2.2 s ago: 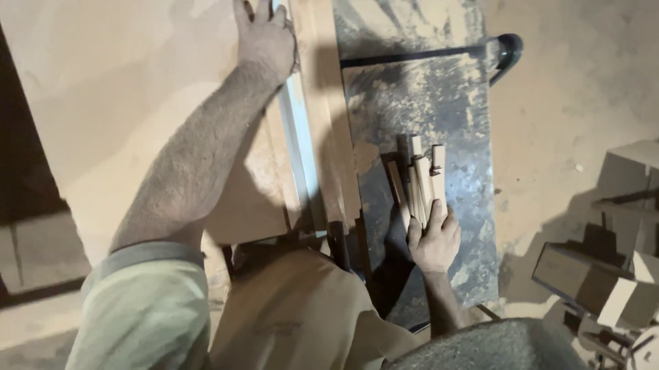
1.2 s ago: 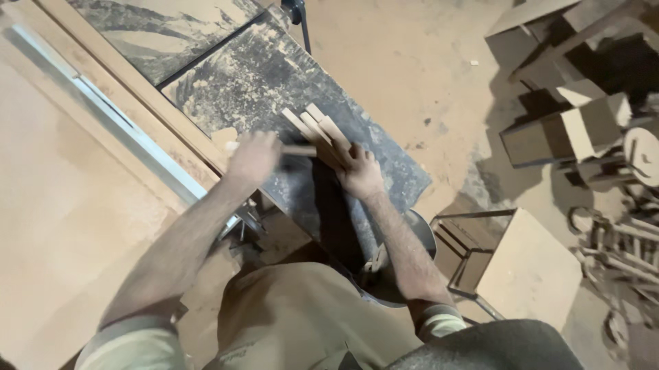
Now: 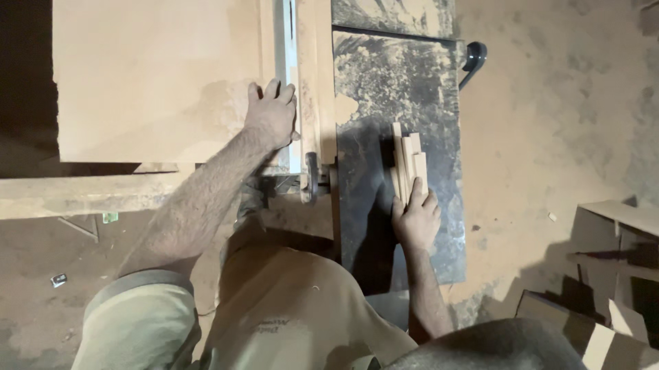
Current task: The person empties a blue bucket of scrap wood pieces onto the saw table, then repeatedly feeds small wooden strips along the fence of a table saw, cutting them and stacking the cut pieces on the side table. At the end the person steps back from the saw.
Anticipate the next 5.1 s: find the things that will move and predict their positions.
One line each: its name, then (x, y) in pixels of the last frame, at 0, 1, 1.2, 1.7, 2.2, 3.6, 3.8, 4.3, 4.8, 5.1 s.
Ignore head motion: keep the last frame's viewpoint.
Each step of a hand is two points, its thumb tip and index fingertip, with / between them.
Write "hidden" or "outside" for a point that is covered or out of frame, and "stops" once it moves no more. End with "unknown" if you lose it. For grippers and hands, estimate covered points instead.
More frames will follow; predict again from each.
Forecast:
bundle of wooden strips: (410, 169) (409, 165) (411, 168) (413, 164) (424, 178) (393, 169) (394, 170) (395, 178) (417, 183) (409, 193)
small wooden strip: (295, 113) outside outside hidden hidden hidden hidden hidden hidden hidden
small wooden strip: hidden hidden hidden (394, 185) (397, 174) (291, 67) (288, 44) outside outside hidden
small wooden strip: hidden hidden hidden hidden hidden hidden hidden hidden (387, 201) (375, 176)
left hand: (295, 137)/(286, 105) (289, 5)/outside outside (390, 177)/(394, 174) (391, 191)/(398, 181) (292, 87)/(288, 56) (290, 65)/(287, 34) outside (378, 179)/(384, 167) (364, 201)/(376, 174)
right hand: (397, 199)/(420, 179) (397, 198)/(421, 179) (397, 195)/(423, 179) (403, 193)/(428, 176) (406, 197)/(434, 184) (374, 194)/(403, 168) (376, 199)/(403, 172) (376, 202)/(408, 179) (402, 207)/(436, 188) (389, 218)/(420, 201)

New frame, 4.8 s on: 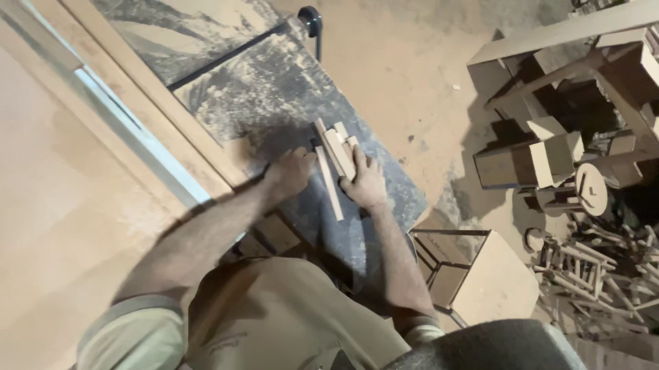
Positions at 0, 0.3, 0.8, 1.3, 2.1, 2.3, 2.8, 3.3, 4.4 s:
bundle of wooden strips: (340, 152) (340, 164) (334, 173) (328, 157) (333, 155) (333, 156) (334, 159) (338, 162) (348, 158)
small wooden strip: (328, 183) (304, 170) hidden hidden (187, 174) (189, 176) (164, 149) (131, 110) hidden
left hand: (308, 172)/(306, 158) (311, 195)/(304, 168) (242, 171)/(231, 153) (170, 209)/(165, 209) (201, 191)/(190, 178) (206, 195)/(190, 179) (176, 165)/(153, 144) (131, 118)/(113, 99) (330, 165)/(324, 155)
right hand: (342, 179)/(357, 145) (340, 195)/(352, 164) (328, 204)/(336, 168) (334, 184)/(338, 165) (338, 182)/(349, 151) (339, 184)/(349, 153) (340, 184)/(352, 157) (340, 188)/(357, 158) (346, 183)/(364, 153)

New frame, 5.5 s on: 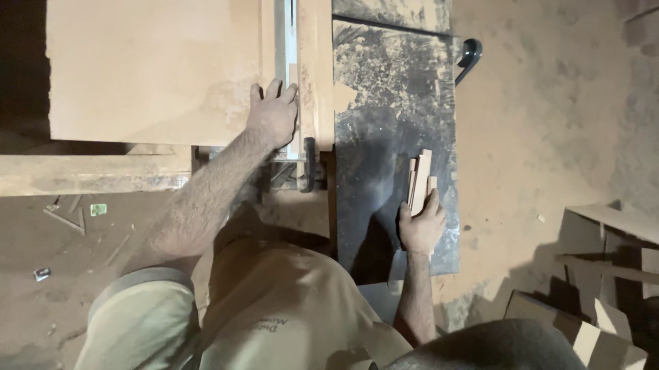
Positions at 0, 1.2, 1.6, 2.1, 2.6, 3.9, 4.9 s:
bundle of wooden strips: (421, 184) (405, 164) (399, 172) (414, 187) (416, 179) (405, 166) (404, 159)
small wooden strip: (295, 103) outside hidden hidden hidden hidden hidden
small wooden strip: hidden hidden hidden (394, 181) (401, 187) (298, 98) (293, 6)
left hand: (291, 124)/(293, 98) outside (372, 63)/(367, 58) (389, 201)/(391, 181) (413, 196)/(403, 165) (290, 116)/(294, 93) (291, 20)/outside
right hand: (404, 205)/(437, 190) (390, 178)/(422, 165) (384, 184)/(420, 175) (407, 206)/(432, 197) (399, 209)/(427, 189) (391, 198)/(413, 175) (386, 188)/(413, 167)

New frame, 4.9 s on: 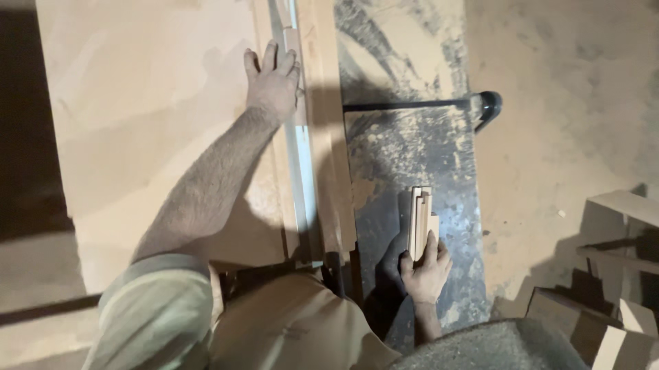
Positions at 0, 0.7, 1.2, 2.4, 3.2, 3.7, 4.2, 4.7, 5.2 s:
bundle of wooden strips: (423, 224) (423, 238) (424, 236) (429, 229) (430, 239) (427, 233) (420, 232) (434, 252) (427, 235)
small wooden strip: (295, 78) (292, 50) hidden hidden hidden hidden hidden hidden hidden
small wooden strip: hidden hidden (408, 239) (304, 185) (303, 145) (296, 97) (293, 80) (290, 58) hidden
small wooden strip: hidden hidden hidden hidden hidden hidden (413, 218) (411, 202) (328, 191)
left hand: (294, 93)/(292, 66) (394, 211)/(396, 193) (413, 266)/(410, 253) (309, 219)/(303, 204) (305, 169)/(302, 142) (291, 108)/(291, 84) (344, 73)/(354, 58) (418, 233)/(413, 210) (334, 229)/(327, 202)
right hand: (407, 254)/(433, 233) (414, 263)/(435, 250) (412, 266)/(435, 247) (413, 247)/(442, 237) (414, 268)/(445, 252) (408, 259)/(441, 244) (405, 261)/(438, 247) (415, 277)/(444, 265) (409, 267)/(429, 256)

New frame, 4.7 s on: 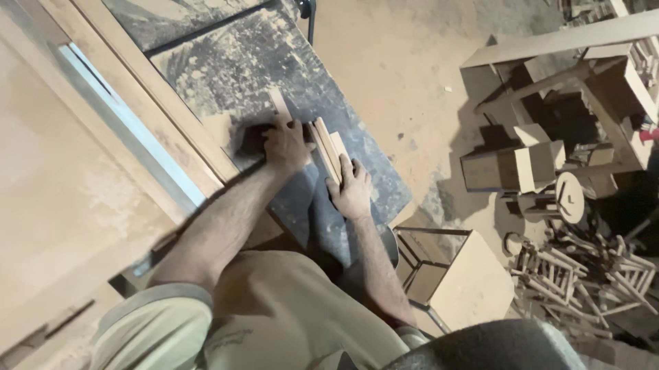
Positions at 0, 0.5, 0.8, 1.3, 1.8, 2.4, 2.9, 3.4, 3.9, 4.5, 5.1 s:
bundle of wooden strips: (331, 152) (317, 141) (318, 141) (321, 146) (328, 160) (318, 157) (320, 164) (320, 164) (312, 150) (295, 136) (299, 139)
small wooden strip: (286, 120) (172, 134) (161, 162) (166, 151) (135, 118) (57, 29) hidden hidden hidden hidden hidden
small wooden strip: hidden hidden hidden hidden hidden hidden hidden (298, 170) (281, 146) (270, 144) (272, 147)
left hand: (309, 143)/(294, 127) (209, 170)/(181, 148) (186, 186)/(177, 172) (185, 169)/(157, 141) (134, 121)/(114, 95) (56, 28)/outside (119, 64)/(98, 21) (301, 177)/(282, 160) (294, 158)/(275, 148) (279, 156)/(268, 149) (284, 168)/(269, 155)
right hand: (328, 182)/(344, 157) (319, 178)/(328, 157) (319, 171)/(329, 150) (326, 175)/(336, 156) (332, 189)/(342, 169) (324, 184)/(340, 161) outside/(328, 355) outside (303, 191)/(323, 150) (292, 177)/(306, 146) (300, 177)/(308, 151)

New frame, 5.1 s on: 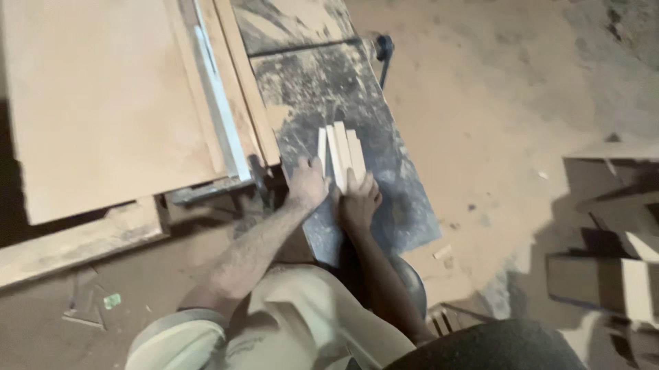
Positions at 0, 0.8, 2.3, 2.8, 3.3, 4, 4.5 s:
bundle of wooden strips: (346, 156) (354, 155) (353, 173) (368, 165) (359, 150) (363, 155) (365, 164)
small wooden strip: (321, 157) (242, 131) (218, 40) hidden hidden hidden hidden
small wooden strip: hidden hidden hidden (337, 174) (217, 122) (238, 125) (228, 94)
left hand: (325, 178)/(316, 164) (248, 157)/(242, 148) (216, 32)/(211, 19) (331, 185)/(338, 185) (223, 126)/(218, 130) (243, 149)/(237, 125) (233, 114)/(224, 85)
right hand: (337, 191)/(351, 169) (348, 189)/(361, 169) (357, 203)/(365, 190) (362, 197)/(378, 182) (359, 180)/(367, 172) (361, 187)/(373, 171) (366, 197)/(376, 181)

